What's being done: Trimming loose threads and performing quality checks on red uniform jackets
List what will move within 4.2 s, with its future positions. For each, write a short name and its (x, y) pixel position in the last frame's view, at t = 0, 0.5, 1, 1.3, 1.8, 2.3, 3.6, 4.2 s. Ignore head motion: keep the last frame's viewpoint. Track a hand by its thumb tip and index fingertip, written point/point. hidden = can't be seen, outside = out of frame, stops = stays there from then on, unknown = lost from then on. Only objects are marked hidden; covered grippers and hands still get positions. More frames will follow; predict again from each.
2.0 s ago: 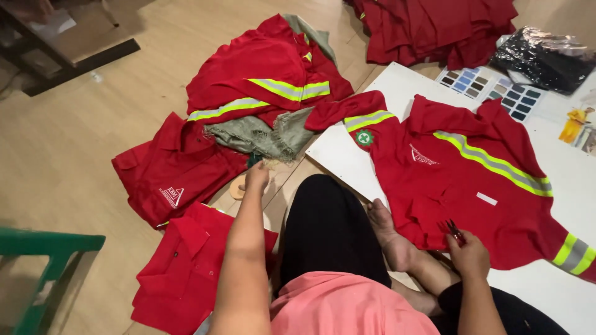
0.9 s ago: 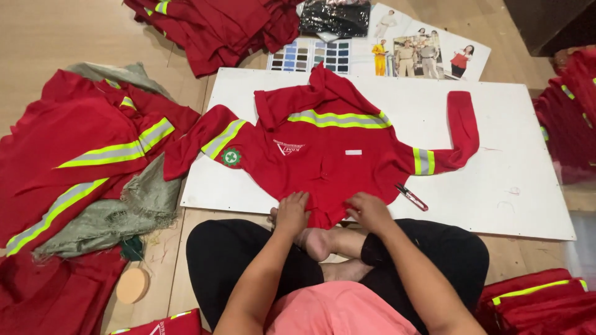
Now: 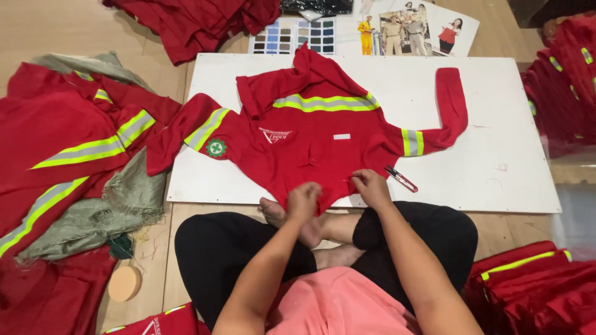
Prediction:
red and black thread snips: (401, 180) (401, 180) (392, 170) (391, 172) (392, 170) (360, 161) (339, 176) (338, 176)
left hand: (320, 190)/(320, 189) (300, 162)/(298, 162) (279, 158)/(281, 160) (297, 164)/(297, 165) (290, 158)/(290, 159) (273, 162)/(277, 162) (120, 255)/(104, 246) (298, 170)/(289, 160)
right hand: (354, 181)/(353, 177) (354, 180)/(354, 175) (390, 180)/(398, 170) (391, 182)/(397, 174) (391, 180)/(398, 173) (358, 170)/(361, 161) (343, 182)/(345, 174) (338, 183)/(341, 176)

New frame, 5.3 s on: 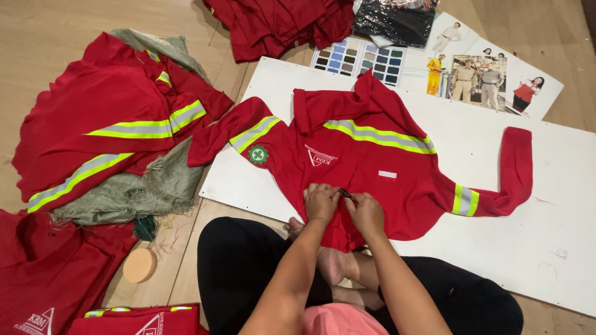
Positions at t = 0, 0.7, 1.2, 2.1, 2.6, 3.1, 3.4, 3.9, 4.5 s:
red and black thread snips: (347, 195) (361, 195) (342, 192) (347, 184) (351, 183) (349, 193) (351, 193) (349, 195) (342, 200)
left hand: (338, 193)/(338, 193) (345, 209)/(324, 179) (337, 212)/(323, 179) (338, 211)/(320, 179) (336, 195)/(338, 195) (326, 189)/(329, 192) (337, 197)/(337, 191) (332, 193)/(333, 194) (333, 193)/(332, 195)
right hand: (347, 202)/(351, 198) (355, 198)/(359, 199) (341, 198)/(342, 192) (339, 191)/(342, 193) (344, 190)/(342, 190) (348, 200)/(347, 188) (351, 202)/(352, 189) (349, 204)/(353, 190) (344, 209)/(349, 200)

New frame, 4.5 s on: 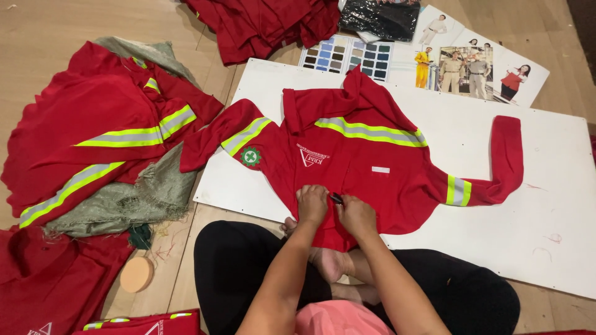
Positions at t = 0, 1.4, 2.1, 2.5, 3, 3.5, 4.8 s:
red and black thread snips: (336, 198) (348, 194) (337, 199) (337, 198) (363, 193) (369, 200) (409, 209)
left hand: (326, 192)/(326, 195) (327, 189)/(326, 192) (329, 192)/(327, 193) (330, 193)/(327, 194) (271, 174)/(282, 176) (166, 226)/(131, 238) (322, 186)/(319, 184)
right hand: (339, 207)/(343, 199) (345, 201)/(349, 193) (337, 206)/(341, 197) (338, 205)/(342, 197) (362, 197)/(364, 192) (358, 207)/(368, 202) (393, 209)/(402, 209)

